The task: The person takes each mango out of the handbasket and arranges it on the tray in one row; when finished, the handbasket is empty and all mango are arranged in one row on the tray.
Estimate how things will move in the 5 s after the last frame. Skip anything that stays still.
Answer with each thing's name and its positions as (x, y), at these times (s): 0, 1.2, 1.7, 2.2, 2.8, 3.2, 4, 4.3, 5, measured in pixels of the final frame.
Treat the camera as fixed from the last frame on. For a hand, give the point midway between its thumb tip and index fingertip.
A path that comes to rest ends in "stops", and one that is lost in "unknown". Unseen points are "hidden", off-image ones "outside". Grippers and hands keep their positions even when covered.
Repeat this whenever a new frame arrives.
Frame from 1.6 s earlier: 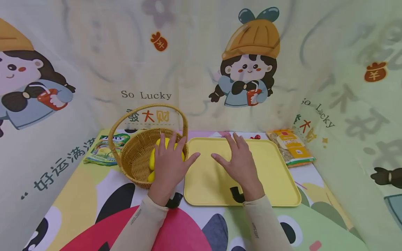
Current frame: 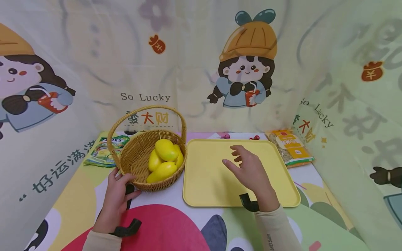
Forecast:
right hand: (227, 156) (220, 162) (216, 163) (207, 159) (176, 148) (160, 149) (158, 151) (159, 148) (170, 149)

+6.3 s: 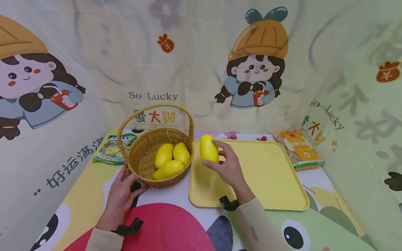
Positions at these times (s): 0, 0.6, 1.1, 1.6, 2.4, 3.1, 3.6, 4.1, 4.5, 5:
yellow mango: (209, 150) (209, 154) (206, 159) (205, 162) (205, 163) (206, 164) (204, 166) stops
right hand: (207, 152) (208, 154) (205, 160) (203, 162) (204, 164) (207, 162) (213, 154) (182, 155) (164, 164) (161, 170)

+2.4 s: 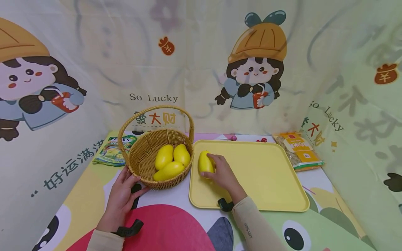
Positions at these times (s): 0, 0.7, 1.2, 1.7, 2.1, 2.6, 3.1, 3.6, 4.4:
yellow mango: (169, 172) (169, 172) (169, 172) (169, 172) (169, 172) (165, 173) (163, 174) (163, 174) (167, 162)
right hand: (204, 165) (207, 163) (213, 155) (183, 156) (164, 166) (161, 172) (160, 177) (162, 176) (168, 164)

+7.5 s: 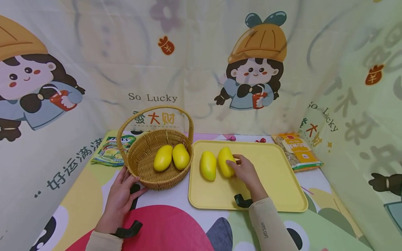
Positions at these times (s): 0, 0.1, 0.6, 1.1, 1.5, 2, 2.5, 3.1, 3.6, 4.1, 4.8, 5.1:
yellow mango: (181, 156) (181, 156) (181, 156) (181, 156) (181, 156) (181, 156) (181, 156) (181, 156) (178, 160) (177, 159) (174, 153) (175, 148)
right hand: (230, 160) (230, 161) (229, 164) (230, 164) (230, 165) (236, 161) (226, 147) (171, 150) (169, 158) (168, 156) (168, 149) (173, 144)

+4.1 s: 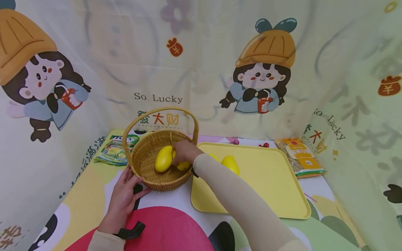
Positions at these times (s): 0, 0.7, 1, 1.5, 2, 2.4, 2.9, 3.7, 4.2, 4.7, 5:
yellow mango: (183, 162) (181, 155) (183, 151) (200, 158) (219, 166) (234, 164) (249, 159) (258, 160) (260, 164) (254, 167) (252, 169)
right hand: (173, 157) (173, 150) (179, 146) (200, 154) (223, 163) (238, 161) (253, 157) (260, 157) (258, 160) (251, 165) (250, 166)

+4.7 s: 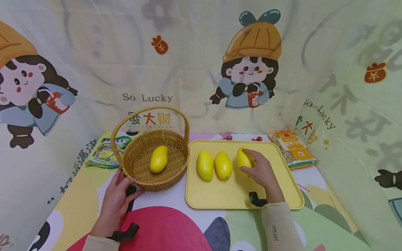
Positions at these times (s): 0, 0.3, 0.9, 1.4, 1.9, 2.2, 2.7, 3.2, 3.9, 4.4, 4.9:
right hand: (243, 160) (242, 161) (240, 164) (240, 163) (241, 163) (241, 163) (242, 163) (250, 156) (225, 144) (169, 152) (152, 157)

